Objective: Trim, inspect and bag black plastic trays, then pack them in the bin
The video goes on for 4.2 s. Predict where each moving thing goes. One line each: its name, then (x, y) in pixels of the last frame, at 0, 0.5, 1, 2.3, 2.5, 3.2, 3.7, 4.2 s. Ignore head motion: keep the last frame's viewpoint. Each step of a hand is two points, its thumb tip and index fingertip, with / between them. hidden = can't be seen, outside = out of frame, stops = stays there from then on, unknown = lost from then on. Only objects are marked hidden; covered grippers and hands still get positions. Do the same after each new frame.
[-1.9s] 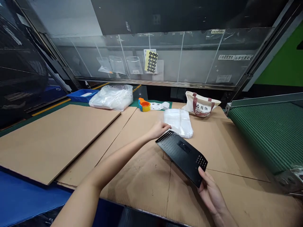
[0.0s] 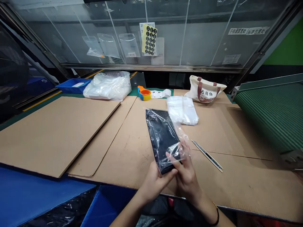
black plastic tray: (164, 139) (156, 136) (152, 143) (155, 142) (155, 142) (153, 142) stops
clear plastic bag: (167, 140) (156, 137) (152, 144) (153, 144) (153, 144) (152, 143) stops
left hand: (176, 170)/(174, 154) (155, 159)/(153, 164) (152, 160)/(155, 162) (135, 156)/(137, 158) (136, 157)/(139, 156) (145, 160)/(141, 151) (141, 156)/(140, 151) (133, 160)/(137, 159)
right hand: (175, 166)/(169, 154) (163, 180)/(149, 180) (162, 163)/(157, 157) (165, 161)/(159, 157) (165, 160)/(159, 156) (162, 159)/(158, 155) (164, 157)/(157, 148) (162, 157)/(155, 152)

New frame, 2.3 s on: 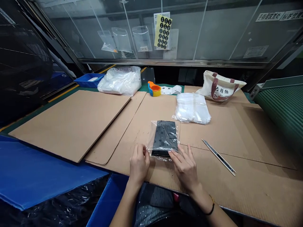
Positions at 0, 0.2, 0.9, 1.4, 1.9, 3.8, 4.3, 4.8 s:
black plastic tray: (165, 138) (165, 138) (162, 138) (163, 137) (162, 136) (155, 133) stops
clear plastic bag: (163, 139) (163, 140) (162, 138) (162, 138) (160, 138) (153, 133) stops
black plastic tray: hidden hidden hidden hidden hidden outside outside (279, 78)
left hand: (145, 149)/(147, 152) (146, 151)/(149, 151) (155, 154)/(151, 145) (151, 150)/(150, 146) (144, 153)/(147, 152) unknown
right hand: (175, 157)/(169, 153) (175, 157)/(168, 152) (171, 155)/(168, 151) (173, 154)/(167, 144) (171, 154)/(165, 148) outside outside (289, 99)/(297, 96)

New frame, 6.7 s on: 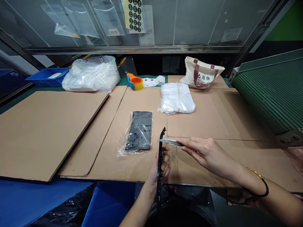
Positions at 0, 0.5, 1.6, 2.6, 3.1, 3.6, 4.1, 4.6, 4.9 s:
black plastic tray: (160, 165) (159, 167) (158, 169) (162, 166) (158, 154) (161, 152) (163, 155) stops
silver utility knife: (176, 143) (177, 137) (177, 140) (195, 135) (269, 175) (268, 202) (275, 224) outside (299, 213)
right hand: (184, 149)/(173, 141) (184, 142)/(175, 134) (186, 144)/(176, 136) (194, 141)/(188, 131) (269, 187)/(263, 170) (269, 215)/(260, 195) (268, 206)/(258, 213) (289, 212)/(272, 222) (279, 190)/(282, 195)

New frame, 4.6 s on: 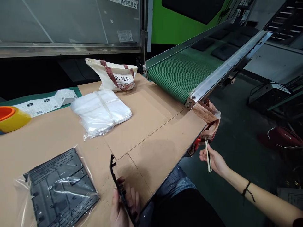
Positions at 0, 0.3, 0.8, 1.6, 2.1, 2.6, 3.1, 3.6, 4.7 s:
black plastic tray: (121, 191) (122, 192) (126, 195) (114, 140) (129, 135) (136, 139) (130, 137) (127, 133) (122, 135)
silver utility knife: (208, 155) (207, 141) (196, 144) (179, 135) (161, 125) stops
left hand: (118, 189)/(124, 179) (117, 191)/(124, 181) (120, 189)/(124, 181) (102, 160)/(91, 143) (86, 162)/(98, 144) unknown
right hand: (206, 144)/(205, 154) (199, 135)/(201, 137) (192, 135)/(194, 140) (149, 117)/(143, 123) (144, 117)/(140, 119) (150, 121)/(147, 122) (146, 117)/(141, 122) (153, 114)/(137, 122) (138, 126)/(135, 119)

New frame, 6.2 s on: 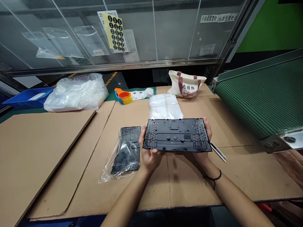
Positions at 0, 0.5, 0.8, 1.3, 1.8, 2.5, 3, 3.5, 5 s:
black plastic tray: (177, 135) (172, 134) (170, 133) (171, 132) (166, 134) (200, 111) (200, 112) (202, 113) (191, 117)
left hand: (155, 151)/(143, 130) (150, 143)/(140, 129) (150, 143)/(140, 129) (151, 143)/(140, 129) (150, 141)/(138, 128) (167, 123)/(172, 115) (156, 122)/(157, 123) (151, 122)/(154, 122) (156, 116)/(159, 116)
right hand: (193, 135)/(207, 121) (184, 140)/(205, 123) (182, 138)/(201, 121) (183, 137)/(199, 120) (183, 138)/(181, 133) (207, 121)/(204, 120) (208, 122)/(203, 119) (209, 121)/(204, 118) (196, 125)/(192, 126)

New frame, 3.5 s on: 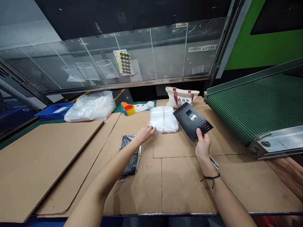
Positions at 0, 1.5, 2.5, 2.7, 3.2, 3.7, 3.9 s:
black plastic tray: (192, 122) (182, 126) (183, 126) (183, 125) stops
left hand: (150, 131)/(152, 131) (153, 125)/(157, 126) (153, 127)/(156, 127) (154, 125)/(155, 127) (154, 125)/(156, 126) (154, 127)/(155, 128) (152, 126)/(154, 129)
right hand: (198, 129)/(196, 127) (186, 132)/(185, 134) (186, 132)/(185, 134) (187, 132)/(186, 132) stops

